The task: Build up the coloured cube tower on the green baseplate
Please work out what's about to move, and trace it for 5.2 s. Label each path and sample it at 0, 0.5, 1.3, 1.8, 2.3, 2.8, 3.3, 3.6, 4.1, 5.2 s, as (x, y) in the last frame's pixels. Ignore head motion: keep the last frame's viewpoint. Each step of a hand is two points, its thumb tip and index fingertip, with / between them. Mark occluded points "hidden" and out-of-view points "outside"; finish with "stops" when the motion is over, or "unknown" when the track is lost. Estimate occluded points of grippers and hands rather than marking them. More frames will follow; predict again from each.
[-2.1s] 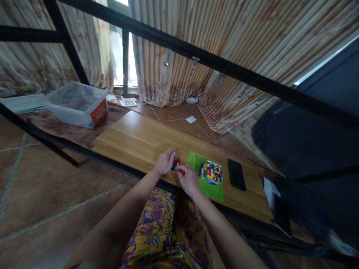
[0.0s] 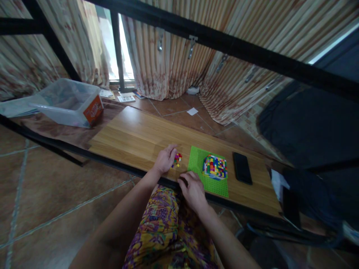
green baseplate with coloured cube tower: (208, 171) (208, 171) (208, 171) (208, 171) (208, 171) (205, 171) (204, 171) (205, 171) (205, 170) (199, 166)
small building cube: (188, 170) (188, 174) (210, 158) (209, 159) (211, 158) hidden hidden hidden hidden hidden
left hand: (175, 150)/(178, 147) (175, 150)/(178, 147) (176, 150)/(178, 147) (176, 151)/(178, 148) (176, 151)/(179, 148) (176, 151)/(178, 148) (176, 151)/(178, 148) (176, 151)/(178, 148) (176, 152)/(178, 147) (164, 171)/(163, 171)
right hand: (180, 180)/(178, 179) (189, 175)/(186, 176) (212, 159)/(208, 161) (211, 159)/(207, 160) (212, 159)/(210, 161) (211, 161)/(207, 163) (211, 161)/(207, 158) (210, 160)/(206, 159) (227, 165)/(224, 162) (220, 169)/(217, 169)

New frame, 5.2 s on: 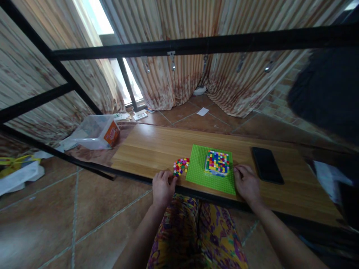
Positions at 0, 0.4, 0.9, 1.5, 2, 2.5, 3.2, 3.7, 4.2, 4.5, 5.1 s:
small building cube: hidden (175, 169) (196, 159) (207, 156) (209, 153) (207, 153) (208, 154) hidden hidden hidden hidden
small building cube: hidden hidden hidden hidden hidden hidden hidden hidden hidden (182, 168) (205, 157)
left hand: (175, 178)/(173, 177) (175, 171)/(176, 172) (196, 161)/(199, 162) (208, 156)/(209, 156) (212, 154)/(207, 156) (209, 151)/(207, 156) (210, 154)/(208, 157) (177, 174)/(180, 173) (181, 174)/(184, 173) (182, 169)/(183, 171) (203, 158)/(206, 160)

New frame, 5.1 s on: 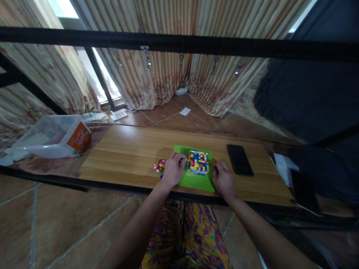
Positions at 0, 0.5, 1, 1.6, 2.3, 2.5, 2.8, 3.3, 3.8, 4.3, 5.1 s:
small building cube: hidden hidden hidden hidden hidden hidden (164, 176) (187, 161) (190, 159) (190, 158) (191, 157)
left hand: (185, 160)/(188, 162) (190, 158)/(190, 161) (193, 156)/(189, 160) (192, 157)/(189, 157) (160, 179)/(161, 178) (162, 180)/(162, 179) (161, 177)/(164, 178) (184, 163)/(188, 163) (187, 161)/(191, 160) (187, 161)/(191, 159) (190, 157)/(191, 157)

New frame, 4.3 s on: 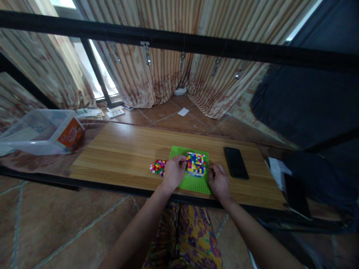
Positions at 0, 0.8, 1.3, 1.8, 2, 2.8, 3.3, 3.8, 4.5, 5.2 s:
small purple building cube: hidden hidden hidden hidden (164, 172) (183, 164) (187, 160) (184, 162) hidden hidden
left hand: (184, 163)/(188, 160) (188, 158)/(188, 159) (177, 166)/(180, 167) (162, 180)/(164, 177) (163, 177)/(166, 175) (182, 166)/(185, 165) (185, 164)/(187, 163) (182, 165)/(185, 163) (182, 173)/(187, 162) (182, 174)/(185, 164)

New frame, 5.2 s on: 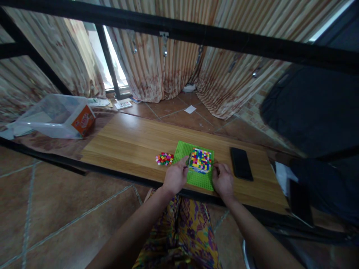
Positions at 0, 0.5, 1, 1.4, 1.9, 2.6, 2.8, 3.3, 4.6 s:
small purple building cube: hidden (186, 163) (192, 160) (192, 159) (193, 157) hidden hidden hidden hidden
small building cube: hidden hidden hidden hidden hidden hidden hidden (166, 164) (190, 160)
left hand: (186, 169)/(190, 160) (184, 165)/(188, 162) (190, 161)/(196, 161) (188, 162)/(193, 159) (192, 157)/(193, 158) (184, 158)/(187, 158) (169, 165)/(172, 162) (165, 167)/(168, 166) (188, 162)/(192, 163)

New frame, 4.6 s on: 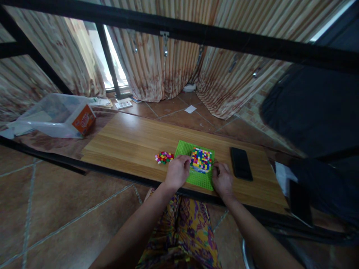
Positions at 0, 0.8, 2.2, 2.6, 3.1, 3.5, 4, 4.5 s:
small building cube: hidden hidden hidden hidden hidden (167, 160) (190, 162) (193, 163)
left hand: (188, 161)/(192, 162) (189, 160)/(193, 160) (165, 164)/(169, 162) (168, 163)/(171, 159) (163, 165)/(166, 162) (164, 161)/(167, 162) (188, 164)/(191, 164) (191, 164)/(194, 164)

